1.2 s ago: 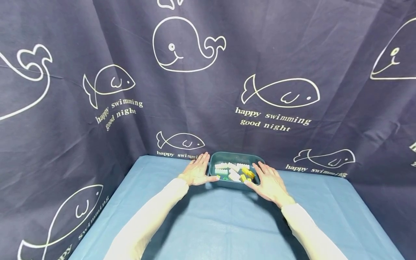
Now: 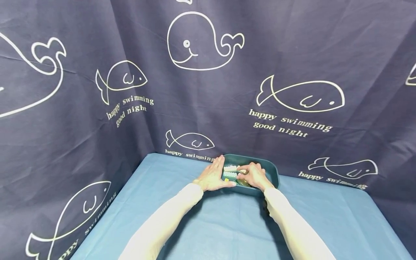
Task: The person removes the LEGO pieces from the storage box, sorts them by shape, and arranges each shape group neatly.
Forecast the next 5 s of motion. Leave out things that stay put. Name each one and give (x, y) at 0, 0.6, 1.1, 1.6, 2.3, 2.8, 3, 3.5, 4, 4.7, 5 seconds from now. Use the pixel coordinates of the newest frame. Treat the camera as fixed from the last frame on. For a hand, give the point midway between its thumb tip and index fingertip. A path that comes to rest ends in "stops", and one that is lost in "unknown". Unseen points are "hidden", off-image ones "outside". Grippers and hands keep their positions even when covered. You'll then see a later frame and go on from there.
long white LEGO brick: (230, 175) (230, 175) (233, 172) (235, 171) (237, 175) (237, 185) (235, 189) (231, 198) (226, 201) (222, 201) (222, 201)
right hand: (241, 174) (238, 177) (241, 176) (242, 175) (244, 181) (243, 193) (242, 197) (236, 206) (232, 211) (226, 211) (231, 204)

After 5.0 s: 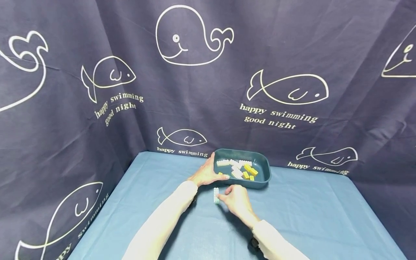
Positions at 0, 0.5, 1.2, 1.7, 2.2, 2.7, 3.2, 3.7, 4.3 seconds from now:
right hand: (225, 197) (247, 178) (251, 164) (247, 168) (244, 168) (243, 168) (245, 169) (248, 171) (250, 173)

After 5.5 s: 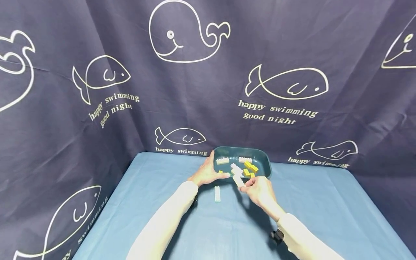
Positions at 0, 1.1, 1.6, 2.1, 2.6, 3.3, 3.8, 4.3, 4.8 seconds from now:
long white LEGO brick: (239, 182) (231, 192) stops
right hand: (246, 190) (238, 202) (236, 203) (236, 204) (240, 200) (241, 163) (237, 159) (236, 160) (232, 161)

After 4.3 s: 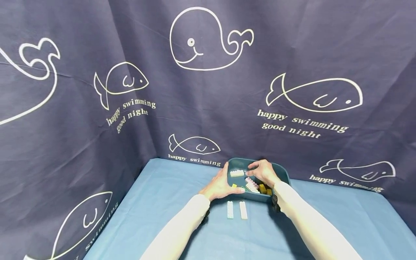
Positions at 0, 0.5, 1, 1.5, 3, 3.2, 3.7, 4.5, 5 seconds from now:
long white LEGO brick: (237, 173) (237, 173) (236, 172) (237, 172) (242, 174) (243, 174) (250, 181) (256, 194) (258, 205)
right hand: (251, 172) (247, 173) (244, 174) (245, 175) (250, 179) (252, 180) (258, 187) (265, 202) (267, 214)

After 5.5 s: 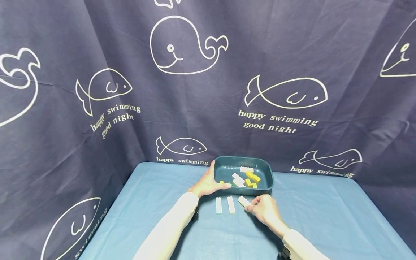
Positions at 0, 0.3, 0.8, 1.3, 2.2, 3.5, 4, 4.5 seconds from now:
right hand: (252, 210) (252, 211) (250, 213) (248, 214) (261, 171) (256, 168) stops

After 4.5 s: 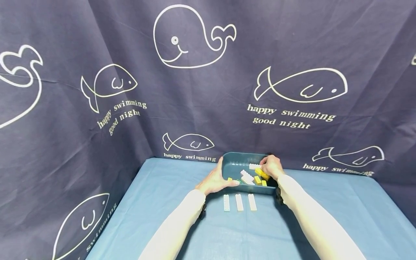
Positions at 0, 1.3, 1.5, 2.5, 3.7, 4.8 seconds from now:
long white LEGO brick: (256, 166) (255, 165) (254, 165) (255, 173) (261, 189) (266, 201)
right hand: (267, 168) (262, 170) (262, 170) (263, 179) (270, 195) (274, 208)

